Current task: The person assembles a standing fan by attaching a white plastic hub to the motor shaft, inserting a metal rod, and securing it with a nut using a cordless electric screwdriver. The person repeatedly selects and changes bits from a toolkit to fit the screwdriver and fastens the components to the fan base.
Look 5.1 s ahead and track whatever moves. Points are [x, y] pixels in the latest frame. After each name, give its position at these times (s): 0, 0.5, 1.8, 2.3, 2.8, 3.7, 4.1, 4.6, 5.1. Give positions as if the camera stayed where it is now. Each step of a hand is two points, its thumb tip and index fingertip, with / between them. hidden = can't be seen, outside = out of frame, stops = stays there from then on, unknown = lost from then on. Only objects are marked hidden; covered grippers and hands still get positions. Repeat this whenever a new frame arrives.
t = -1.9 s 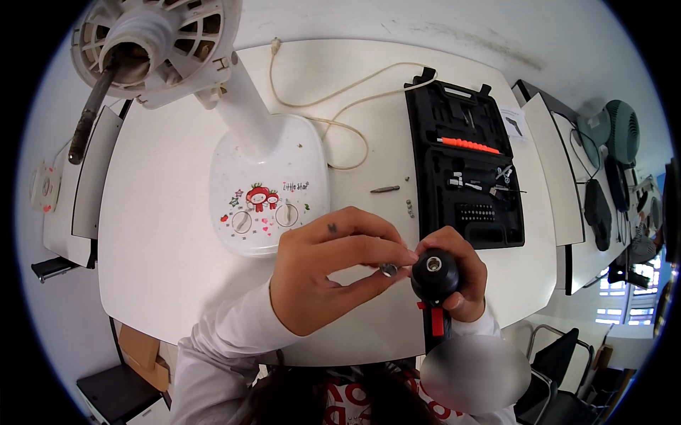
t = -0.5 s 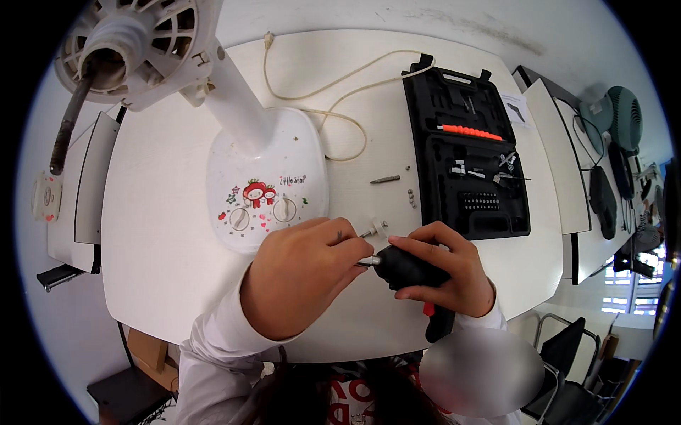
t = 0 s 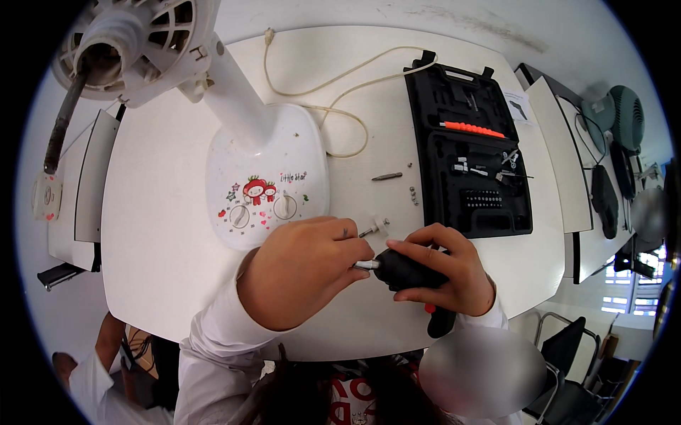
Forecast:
black and red cordless screwdriver: [420, 276] [490, 265] [573, 236] [571, 233] [568, 232] [566, 231] [563, 227] stops
silver socket bit with shank: [365, 265] [355, 235] [472, 170] hidden hidden [480, 170] [481, 170] [491, 173] [466, 164]
left hand: [361, 277]/[369, 257] [350, 245]/[357, 228] [460, 165]/[452, 152] [474, 168]/[480, 167] [479, 183]/[493, 177] [466, 168]/[466, 162] [467, 168]/[471, 161] [478, 168]/[479, 168] [462, 151]/[461, 149]
right hand: [398, 299]/[392, 242] [503, 279]/[492, 208] [582, 243]/[576, 208] [581, 240]/[574, 206] [579, 239]/[573, 205] [576, 235]/[569, 208] [574, 232]/[565, 206] stops

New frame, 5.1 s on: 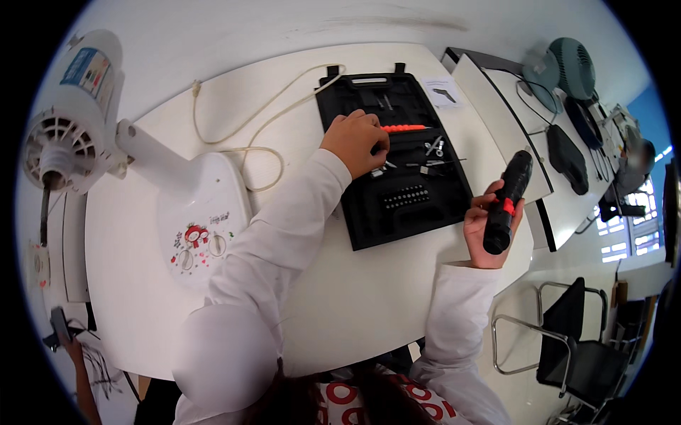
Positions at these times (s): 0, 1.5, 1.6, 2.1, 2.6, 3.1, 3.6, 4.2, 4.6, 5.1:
black and red cordless screwdriver: [507, 200] [511, 180] [509, 176] [448, 151] [418, 166] stops
silver socket bit with shank: [387, 165] hidden hidden [233, 281] [308, 273] [358, 236] [346, 243] [324, 260] [324, 261] [333, 262]
small white plastic gear on a metal shaft: hidden [282, 261] [282, 261] [282, 261] [282, 261] [300, 246] [277, 267] [284, 281] stops
left hand: [381, 153]/[380, 151] [233, 259]/[239, 244] [222, 272]/[227, 258] [219, 298]/[215, 285] [286, 295]/[274, 284] [305, 257]/[296, 233] [275, 275]/[279, 258] [286, 284]/[281, 268] stops
right hand: [523, 201]/[504, 179] [513, 187]/[519, 163] [518, 185]/[524, 161] [452, 143]/[450, 133] [375, 234]/[364, 203] [338, 248]/[331, 244] [337, 253]/[328, 245] [320, 266]/[311, 261] [318, 269]/[308, 264] [319, 272]/[310, 265]

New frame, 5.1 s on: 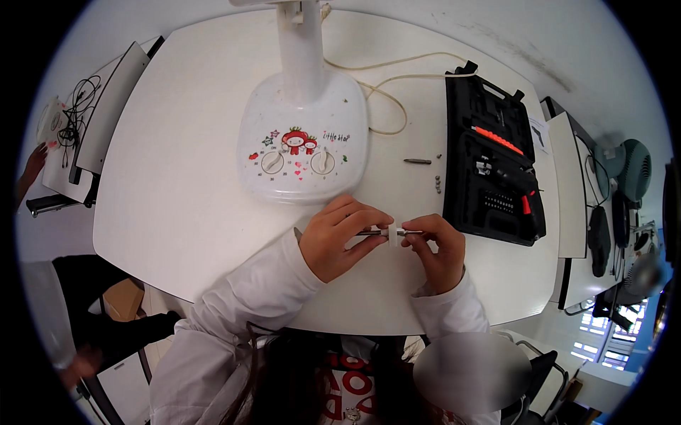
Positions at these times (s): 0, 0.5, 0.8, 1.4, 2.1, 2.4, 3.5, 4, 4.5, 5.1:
black and red cordless screwdriver: [520, 182] [520, 182] [520, 182] [520, 182] [520, 182] [520, 182] [547, 188] [583, 215] [586, 229] [583, 226]
silver socket bit with shank: [405, 232] [403, 236] [409, 237] [414, 229] [494, 178] [489, 175] stops
small white plastic gear on a metal shaft: [390, 234] [392, 236] [392, 237] [381, 228] [363, 232] [360, 231] [357, 228] [358, 223] [355, 220] [349, 222]
left hand: [378, 237]/[387, 220] [378, 242]/[387, 225] [379, 242]/[388, 222] [371, 233]/[386, 211] [362, 221]/[371, 229] [358, 221]/[366, 222] [357, 212]/[369, 217] [358, 212]/[370, 216] [353, 209]/[363, 215] unknown
right hand: [408, 234]/[406, 225] [406, 235]/[405, 237] [405, 236]/[405, 234] [415, 233]/[413, 225] [497, 182]/[496, 176] [495, 183]/[494, 170] [538, 205]/[559, 203] [584, 227]/[569, 196] [586, 237]/[578, 209] [585, 233]/[576, 207]

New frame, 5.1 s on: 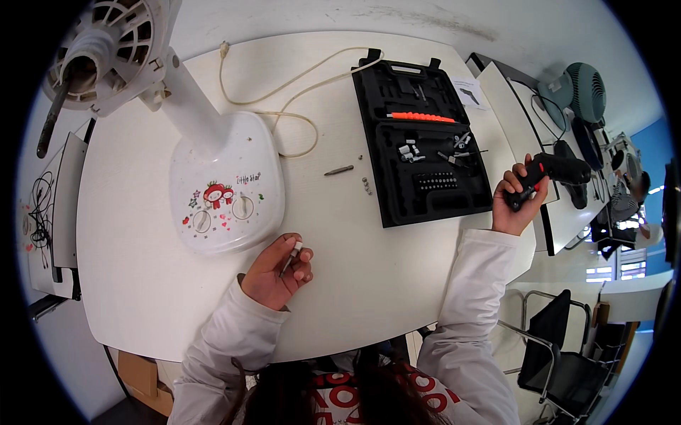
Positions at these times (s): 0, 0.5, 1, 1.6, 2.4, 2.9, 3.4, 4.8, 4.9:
black and red cordless screwdriver: [543, 172] [552, 166] [550, 157] [536, 152] [543, 169] [562, 185] [550, 148] [534, 127] [534, 127]
small white plastic gear on a metal shaft: [293, 251] [290, 253] [289, 253] [313, 256] hidden hidden [302, 236] stops
right hand: [547, 178]/[529, 155] [541, 177]/[524, 155] [531, 171]/[517, 149] [535, 170]/[517, 159] [546, 184]/[530, 160] [552, 196]/[545, 168] [544, 164]/[533, 139] [534, 145]/[518, 124] [534, 145]/[518, 124]

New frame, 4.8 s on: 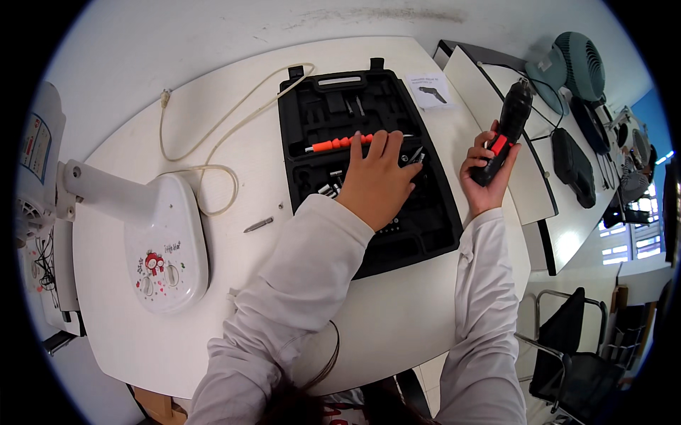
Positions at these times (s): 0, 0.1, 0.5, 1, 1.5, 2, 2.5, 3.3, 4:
left hand: [406, 182]/[417, 166] [401, 181]/[413, 163] [406, 182]/[420, 153] [409, 180]/[418, 152] [417, 183]/[423, 167] [318, 147]/[313, 141] [321, 149]/[319, 141] [334, 150]/[332, 135] [342, 140]/[339, 127]

